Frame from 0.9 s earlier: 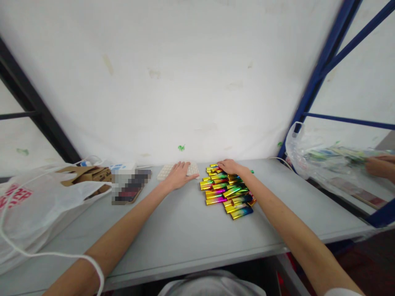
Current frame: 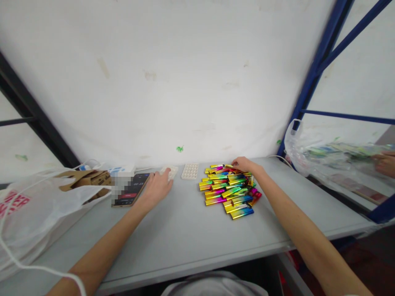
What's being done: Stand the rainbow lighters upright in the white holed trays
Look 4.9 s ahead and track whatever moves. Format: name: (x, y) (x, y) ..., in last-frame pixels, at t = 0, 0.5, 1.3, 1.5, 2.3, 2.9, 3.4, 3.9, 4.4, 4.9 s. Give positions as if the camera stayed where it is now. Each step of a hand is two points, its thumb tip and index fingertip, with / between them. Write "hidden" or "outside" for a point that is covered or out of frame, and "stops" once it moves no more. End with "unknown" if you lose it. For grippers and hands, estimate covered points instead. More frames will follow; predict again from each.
white holed tray: (169, 173) (183, 198) (203, 192) (202, 191) (200, 189) stops
green and gold lighter: hidden (228, 154) (214, 168) (216, 174) (215, 175) (200, 178) (192, 178) stops
pink and gold lighter: (215, 201) (215, 201) (215, 201) (215, 201) (215, 201) (215, 201) (215, 201) (215, 201) (207, 183) (209, 172)
left hand: (171, 179)/(169, 172) (179, 208)/(182, 192) (202, 200)/(202, 184) (198, 202)/(195, 181) (196, 202)/(192, 188) stops
right hand: (234, 167)/(231, 168) (228, 154)/(227, 154) (208, 164)/(214, 173) (207, 169)/(216, 178) (210, 171)/(217, 178) (196, 176)/(201, 182) (189, 181)/(192, 179) (205, 189)/(207, 187) (207, 189)/(208, 186) (206, 168)/(206, 173)

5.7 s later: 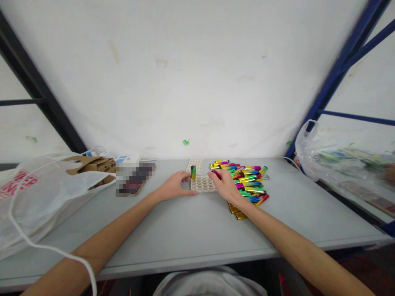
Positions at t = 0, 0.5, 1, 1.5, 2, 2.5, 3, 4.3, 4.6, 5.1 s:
pink and gold lighter: (217, 175) (217, 175) (207, 176) (200, 176) (194, 174) stops
silver and gold lighter: hidden hidden hidden hidden hidden hidden hidden (219, 155) (214, 161) (212, 173)
right hand: (208, 172)/(217, 182) (208, 172)/(217, 181) (204, 176)/(205, 178) (197, 177)/(199, 176) (193, 174)/(197, 171) (202, 163)/(212, 169) (221, 160)/(222, 161) (218, 152)/(218, 156) (215, 156)/(211, 160) (209, 160)/(213, 177)

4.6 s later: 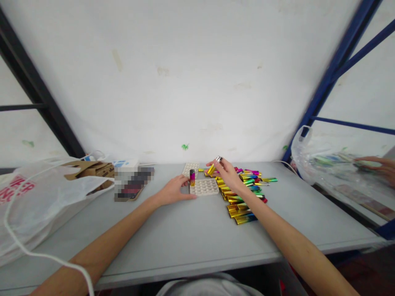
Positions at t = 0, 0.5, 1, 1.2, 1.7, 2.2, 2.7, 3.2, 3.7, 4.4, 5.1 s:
silver and gold lighter: (214, 165) (211, 178) (210, 179) (210, 180) (205, 178) (196, 181) stops
right hand: (214, 161)/(211, 164) (209, 164)/(212, 181) (209, 171)/(214, 183) (209, 172)/(214, 184) (204, 170)/(200, 178) (195, 179)/(195, 177) (200, 174)/(202, 174) (209, 175)/(209, 176) (213, 175)/(211, 172) (212, 170)/(210, 169) (208, 164)/(211, 174)

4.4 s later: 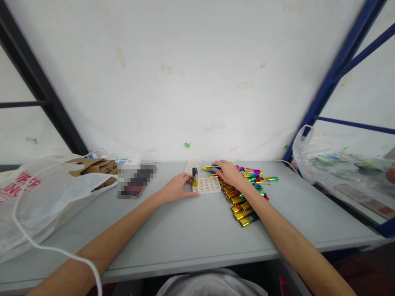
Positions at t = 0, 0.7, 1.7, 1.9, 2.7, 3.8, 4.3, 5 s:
blue and gold lighter: hidden (215, 169) (212, 173) (206, 176) (195, 180) stops
blue and gold lighter: (210, 169) (210, 169) (210, 169) (210, 169) (210, 169) (216, 166) (216, 166) (218, 172)
right hand: (213, 168)/(211, 167) (210, 162)/(212, 172) (204, 171)/(210, 178) (199, 176)/(203, 181) (192, 182)/(198, 182) (216, 167)/(216, 162) (212, 165)/(211, 169) (211, 169)/(217, 178)

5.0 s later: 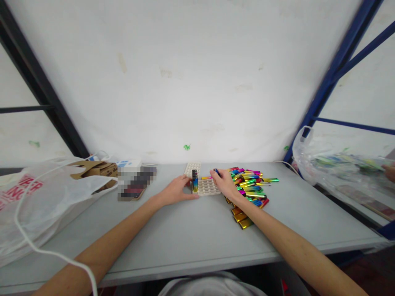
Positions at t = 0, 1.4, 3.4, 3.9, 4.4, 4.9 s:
white holed tray: (206, 187) (202, 191) (207, 196) stops
blue and gold lighter: (217, 174) (196, 187) (193, 191) stops
pink and gold lighter: (209, 178) (209, 178) (218, 170) (216, 174) (210, 174) (203, 180)
left hand: (199, 197)/(195, 186) (198, 198)/(196, 186) (193, 202)/(195, 190) stops
right hand: (210, 171)/(217, 180) (191, 191)/(198, 186) (209, 166)/(216, 176) (208, 170)/(216, 179) (205, 172)/(207, 178) (202, 176)/(207, 184)

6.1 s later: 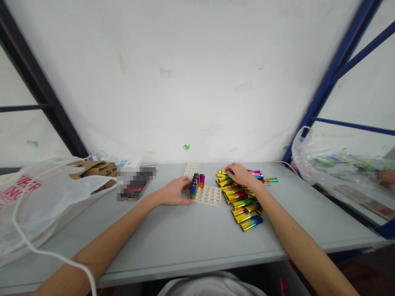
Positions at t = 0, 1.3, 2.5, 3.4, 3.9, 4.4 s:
blue and gold lighter: (228, 171) (220, 170) (210, 183) (202, 183) stops
right hand: (228, 172)/(225, 171) (212, 165)/(219, 176) (202, 179)/(212, 186) (209, 173)/(213, 179) (224, 172)/(223, 172) (220, 166)/(221, 166)

